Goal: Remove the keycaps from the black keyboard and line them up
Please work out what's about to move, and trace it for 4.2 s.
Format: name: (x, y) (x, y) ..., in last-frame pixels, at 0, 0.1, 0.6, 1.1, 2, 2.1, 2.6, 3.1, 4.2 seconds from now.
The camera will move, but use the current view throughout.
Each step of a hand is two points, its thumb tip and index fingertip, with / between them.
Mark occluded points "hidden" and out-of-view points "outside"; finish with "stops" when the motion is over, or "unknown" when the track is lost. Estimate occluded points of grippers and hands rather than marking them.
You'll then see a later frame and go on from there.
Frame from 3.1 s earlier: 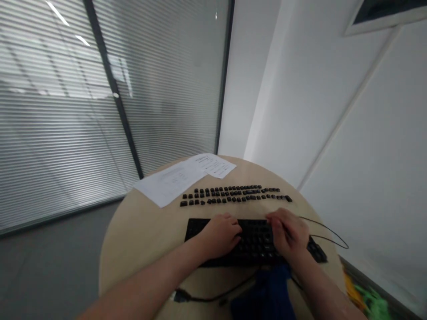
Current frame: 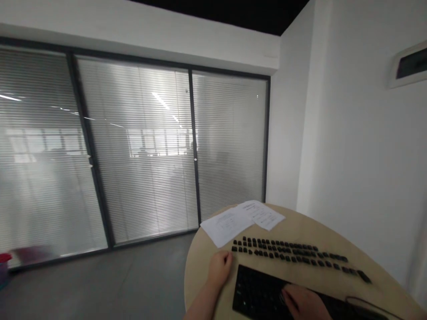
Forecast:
left hand: (230, 253)/(229, 266) (230, 252)/(229, 265) (232, 248)/(231, 260) (227, 252)/(230, 255) (226, 259)/(230, 262) (226, 259)/(229, 261) (231, 260)/(236, 263) (237, 262)/(241, 258) (238, 302)/(247, 281)

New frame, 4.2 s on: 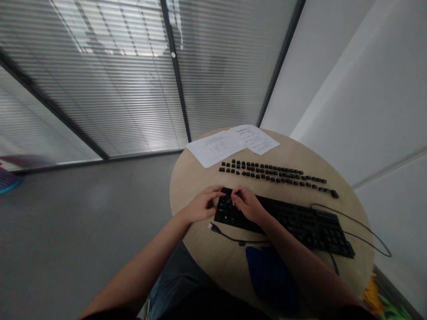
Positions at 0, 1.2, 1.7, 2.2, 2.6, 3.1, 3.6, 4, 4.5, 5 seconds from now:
wire keycap puller: (234, 196) (230, 204) (230, 200) (230, 199) (230, 192) (233, 192) (233, 192) (235, 196) (233, 196) (230, 202)
wide black keycap: hidden hidden (220, 204) (221, 202) (215, 191) (219, 176) stops
left hand: (216, 209)/(227, 196) (223, 211)/(226, 204) (221, 205)/(220, 204) (218, 204)/(221, 201) (212, 193)/(213, 191) (216, 179)/(219, 177) (215, 177)/(219, 175) (217, 179)/(219, 178) (221, 202)/(226, 200) (222, 202)/(226, 202)
right hand: (231, 196)/(232, 198) (228, 204)/(227, 207) (231, 199)/(231, 202) (228, 199)/(228, 201) (231, 192)/(231, 196) (229, 192)/(230, 196) (229, 192)/(229, 196) (233, 192)/(234, 198) (231, 196)/(232, 201) (227, 204)/(229, 207)

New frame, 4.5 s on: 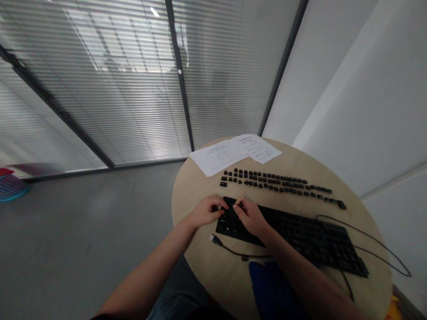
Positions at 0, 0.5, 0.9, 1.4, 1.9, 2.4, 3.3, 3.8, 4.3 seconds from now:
wire keycap puller: (236, 205) (232, 213) (232, 214) (238, 209) (237, 207) (238, 203) (244, 199) (245, 201) (246, 202)
small black keycap: hidden hidden hidden hidden hidden (230, 204) (229, 184) stops
left hand: (224, 212)/(229, 210) (225, 212)/(229, 212) (224, 212)/(229, 212) (226, 212)/(229, 210) (230, 215)/(231, 211) (228, 213)/(229, 210) (228, 187)/(231, 183) (230, 183)/(233, 181) (235, 196)/(239, 197)
right hand: (233, 206)/(235, 211) (230, 215)/(232, 218) (229, 217)/(232, 220) (238, 204)/(239, 209) (234, 207)/(234, 210) (235, 203)/(236, 207) (240, 198)/(240, 203) unknown

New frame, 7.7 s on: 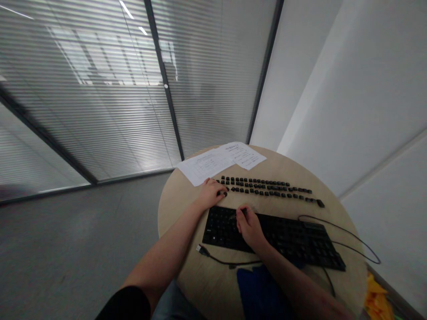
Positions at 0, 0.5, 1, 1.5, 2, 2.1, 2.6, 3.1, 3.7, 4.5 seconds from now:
small black keycap: hidden hidden hidden hidden hidden hidden (232, 210) (230, 194) (229, 195) hidden
left hand: (224, 196)/(227, 192) (223, 196)/(224, 195) (236, 206)/(236, 208) (236, 208)/(235, 211) (236, 205)/(235, 209) (235, 205)/(237, 206) (233, 215)/(235, 213) (229, 197)/(231, 195) (229, 198)/(230, 196) (236, 204)/(235, 205)

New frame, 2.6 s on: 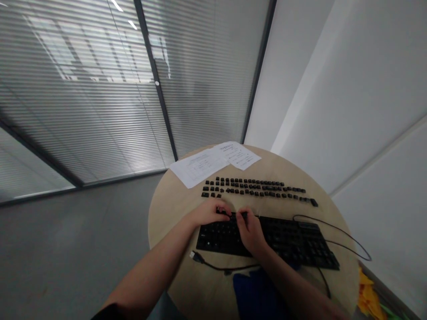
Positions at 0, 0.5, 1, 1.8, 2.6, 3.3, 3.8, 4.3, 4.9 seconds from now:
wire keycap puller: (237, 214) (241, 212) (240, 212) (241, 213) (236, 222) (233, 228) (245, 215) (241, 209) (244, 210)
small black keycap: (227, 213) (225, 197) (224, 197) hidden (225, 197) stops
small black keycap: hidden hidden hidden hidden hidden hidden (237, 219) (234, 210) (226, 203)
left hand: (228, 219)/(230, 216) (224, 200)/(226, 197) (224, 200)/(225, 199) (231, 207)/(231, 208) (232, 211)/(230, 214) (232, 210)/(228, 213) (231, 208)/(229, 211) (235, 214)/(238, 214) (227, 205)/(228, 205)
right hand: (238, 213)/(237, 217) (239, 211)/(238, 214) (237, 211)/(236, 214) (241, 210)/(240, 216) (232, 227)/(235, 229) (229, 234)/(232, 235) (245, 210)/(244, 216) (243, 206)/(241, 209) (244, 205)/(243, 209)

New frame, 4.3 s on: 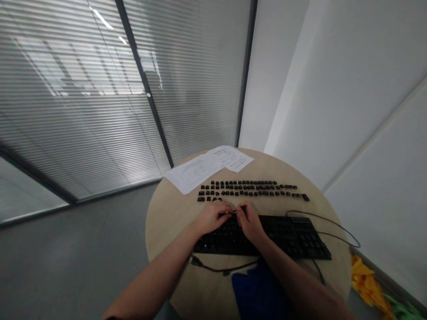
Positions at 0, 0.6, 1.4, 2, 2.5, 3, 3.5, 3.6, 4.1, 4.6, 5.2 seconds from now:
wire keycap puller: (236, 210) (239, 211) (238, 210) (240, 212) (236, 220) (232, 228) (243, 213) (242, 212) (239, 210) (242, 208) (244, 205)
small black keycap: (230, 212) (221, 205) (223, 201) (226, 200) (226, 200) (226, 200) (226, 200) (226, 200) (226, 200) hidden hidden
small black keycap: hidden hidden hidden hidden hidden hidden (235, 217) (235, 216) (232, 211) (228, 209) (230, 199)
left hand: (231, 216)/(234, 215) (223, 208)/(224, 208) (225, 203)/(225, 202) (227, 208)/(226, 211) (229, 211)/(227, 215) (229, 211)/(228, 214) (228, 210)/(227, 213) (229, 210)/(230, 212) (232, 214)/(236, 214) (227, 211)/(231, 209) (231, 202)/(232, 201)
right hand: (238, 207)/(236, 211) (239, 206)/(238, 210) (237, 206)/(236, 210) (235, 212)/(237, 217) (232, 223)/(236, 227) (228, 234)/(233, 235) (244, 206)/(245, 212) unknown

